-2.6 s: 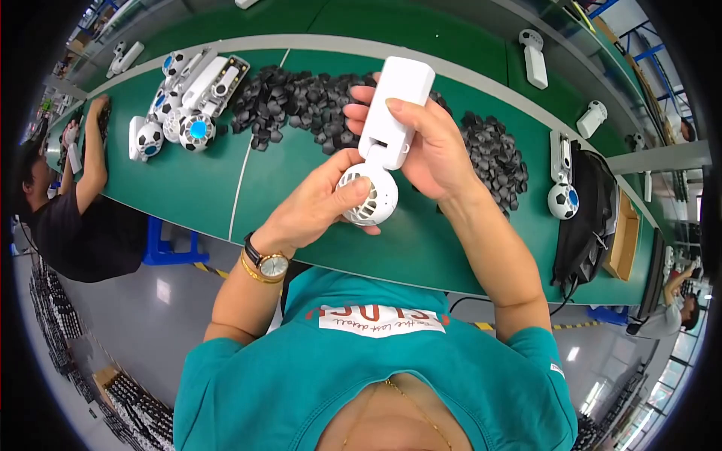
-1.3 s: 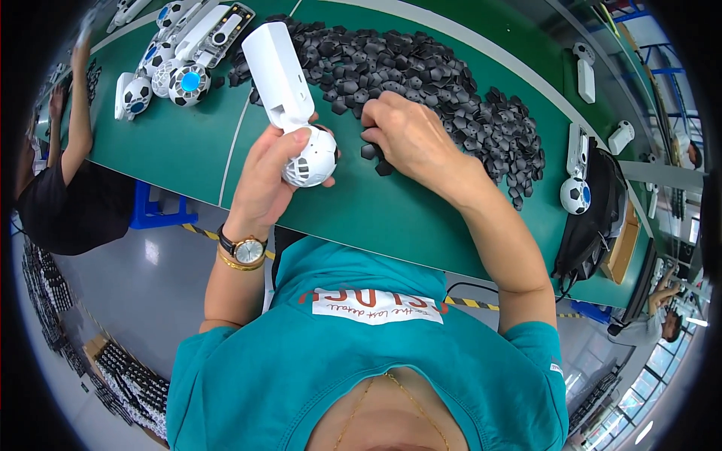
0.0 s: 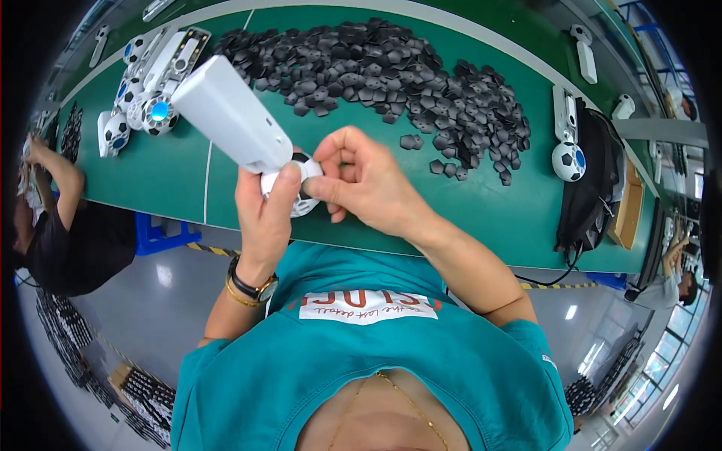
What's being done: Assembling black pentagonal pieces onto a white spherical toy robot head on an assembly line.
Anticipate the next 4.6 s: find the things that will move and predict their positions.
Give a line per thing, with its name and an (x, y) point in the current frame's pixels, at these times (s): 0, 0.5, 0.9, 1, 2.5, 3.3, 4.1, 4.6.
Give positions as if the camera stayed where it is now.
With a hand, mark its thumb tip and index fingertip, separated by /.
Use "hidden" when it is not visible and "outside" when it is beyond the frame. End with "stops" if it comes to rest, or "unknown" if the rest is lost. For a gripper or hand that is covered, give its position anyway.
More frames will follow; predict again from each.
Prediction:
white toy robot with ball head: (254, 138) (255, 128) (255, 126) (252, 126) (253, 121) (250, 133) (252, 132) (248, 126)
left hand: (289, 166)/(286, 144) (270, 147)/(281, 128) (268, 143)/(281, 125) (265, 141)/(279, 123) (254, 128)/(281, 112) (250, 137)/(282, 125) (245, 138)/(278, 128) (240, 129)/(274, 121)
right hand: (306, 183)/(319, 159) (422, 121)/(426, 110) (425, 121)/(425, 111) (421, 119)/(422, 109) (333, 148)/(334, 135) (312, 174)/(327, 150) (397, 118)/(401, 103) (402, 107)/(405, 96)

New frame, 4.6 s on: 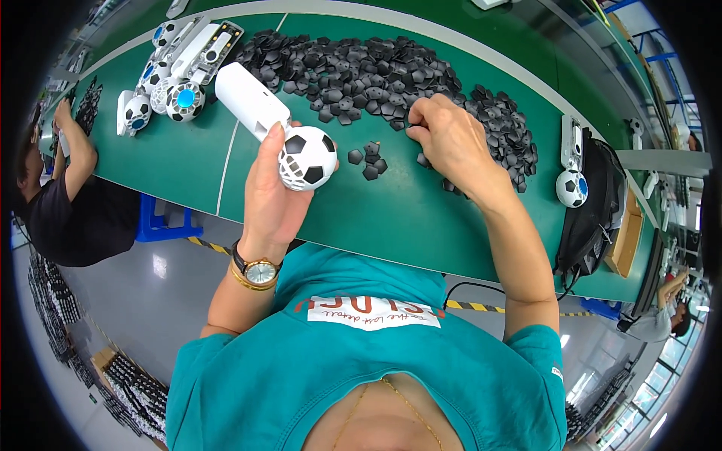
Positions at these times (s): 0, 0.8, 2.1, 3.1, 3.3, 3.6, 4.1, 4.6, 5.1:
white toy robot with ball head: (274, 126) (290, 119) (295, 123) (297, 133) (307, 142) (339, 159) (311, 201) (294, 186) (302, 180)
left hand: (266, 128)/(299, 125) (266, 104)/(327, 95) (267, 107)/(327, 93) (246, 132)/(297, 107) (263, 133)/(322, 111) (237, 276)/(255, 185) (324, 241)/(318, 152) (322, 188)/(300, 137) (331, 176)/(309, 132)
right hand: (419, 126)/(423, 116) (347, 173)/(344, 157) (332, 153)/(355, 147) (317, 166)/(338, 92) (320, 204)/(307, 114) (327, 219)/(330, 117) (349, 217)/(334, 175) (375, 151)/(379, 141) (382, 146)/(382, 141)

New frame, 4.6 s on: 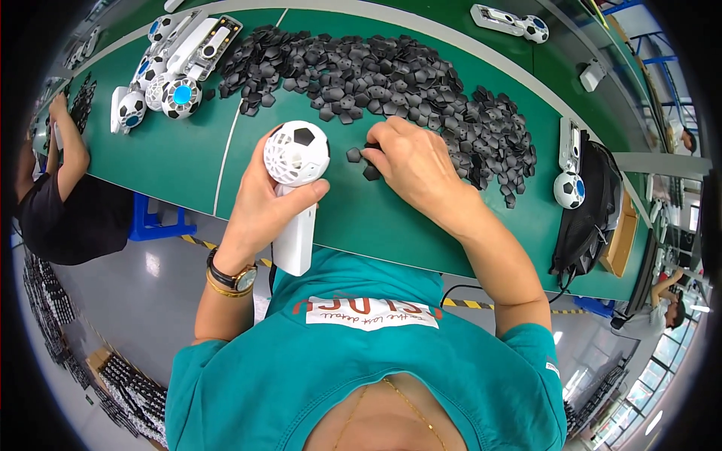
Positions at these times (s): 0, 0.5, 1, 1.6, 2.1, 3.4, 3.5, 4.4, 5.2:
white toy robot with ball head: (296, 186) (304, 179) (298, 174) (317, 165) (330, 149) outside stops
white toy robot with ball head: (570, 167) (570, 167) (570, 167) (570, 167) (570, 167) (570, 167) (570, 167) (327, 144) (284, 114)
left hand: (324, 187)/(300, 135) (333, 175)/(309, 130) (326, 164)/(298, 123) (330, 155)/(305, 112) (348, 145)/(313, 97) outside outside (359, 179)/(350, 127) (275, 127)/(295, 94)
right hand: (376, 149)/(380, 139) (384, 145)/(383, 140) (382, 147)/(375, 129) (364, 131)/(362, 117) (342, 125)/(352, 116) (494, 162)/(502, 144) (538, 165)/(554, 148) (358, 210)/(386, 152) (438, 141)/(442, 136)

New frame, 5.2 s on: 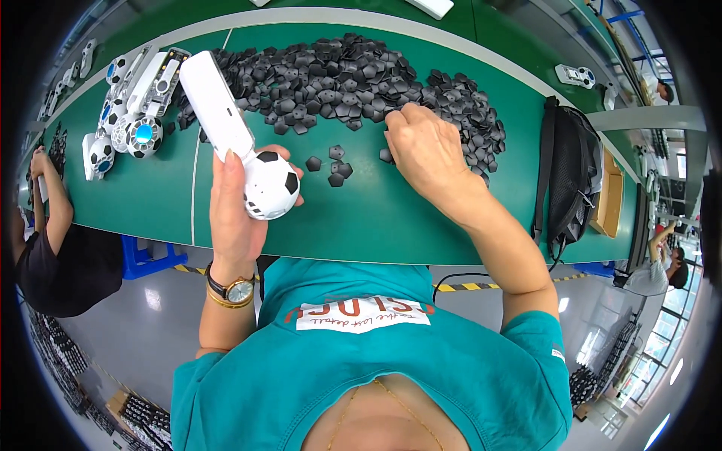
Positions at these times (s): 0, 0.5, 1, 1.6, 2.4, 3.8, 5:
white toy robot with ball head: (237, 138) (256, 129) (250, 130) (249, 134) (234, 130) (272, 117) (255, 145)
left hand: (226, 153)/(244, 116) (248, 152)/(260, 125) (239, 144)/(254, 113) (241, 146)/(257, 123) (233, 145)/(249, 122) (273, 143)/(276, 110) (259, 171)/(259, 141)
right hand: (397, 134)/(400, 128) (399, 130)/(396, 125) (398, 136)/(393, 122) (386, 131)/(384, 119) (397, 139)/(386, 127) (318, 179)/(312, 166) (327, 165)/(336, 155)

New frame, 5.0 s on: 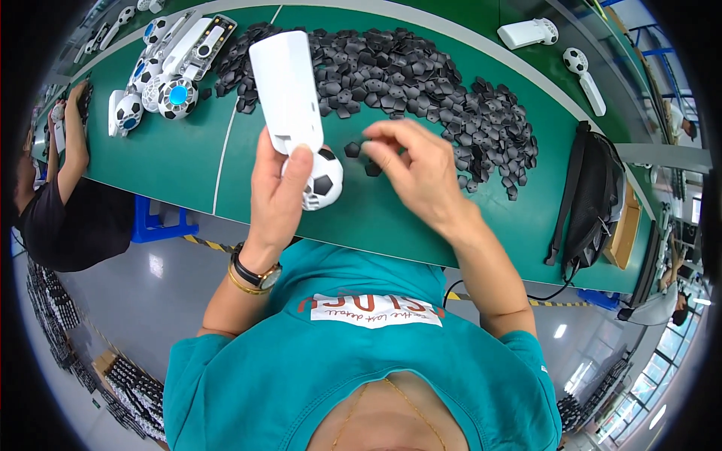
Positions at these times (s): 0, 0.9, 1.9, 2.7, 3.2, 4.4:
white toy robot with ball head: (297, 122) (293, 107) (269, 141) (259, 126) (293, 111) (306, 146)
left hand: (301, 148)/(301, 118) (285, 112)/(301, 95) (273, 157)/(280, 131) (233, 115)/(271, 106) (254, 94)/(322, 83) (265, 122)/(331, 106)
right hand: (367, 154)/(377, 145) (355, 173)/(348, 155) (336, 194)/(345, 166) (351, 151)/(358, 141) (333, 151)/(351, 141) (323, 200)/(316, 111)

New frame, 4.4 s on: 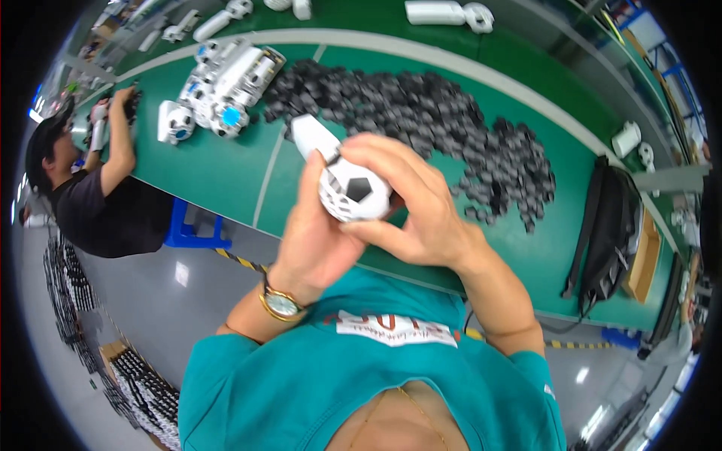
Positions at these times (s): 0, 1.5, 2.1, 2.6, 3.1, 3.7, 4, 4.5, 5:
white toy robot with ball head: (342, 177) (377, 200) (385, 200) (382, 207) (387, 168) (500, 33) (511, 36) (535, 50) (535, 50)
white toy robot with ball head: hidden hidden hidden hidden outside outside outside outside (408, 142)
black pentagonal piece: hidden (413, 180) (396, 173) (393, 183) (400, 143) hidden hidden hidden hidden
left hand: (308, 154)/(364, 144) (397, 188)/(376, 143) (403, 189)/(370, 139) (398, 195)/(367, 147) (403, 155)/(375, 106) (410, 20)/outside (413, 25)/outside (425, 53)/(411, 8) (387, 186)/(379, 128)
right hand: (353, 224)/(351, 148) (421, 184)/(418, 174) (403, 173)/(407, 166) (394, 176)/(407, 167) (406, 142)/(412, 125) (499, 44)/(497, 51) (517, 48)/(529, 51) (447, 53)/(474, 13) (446, 69)/(437, 82)

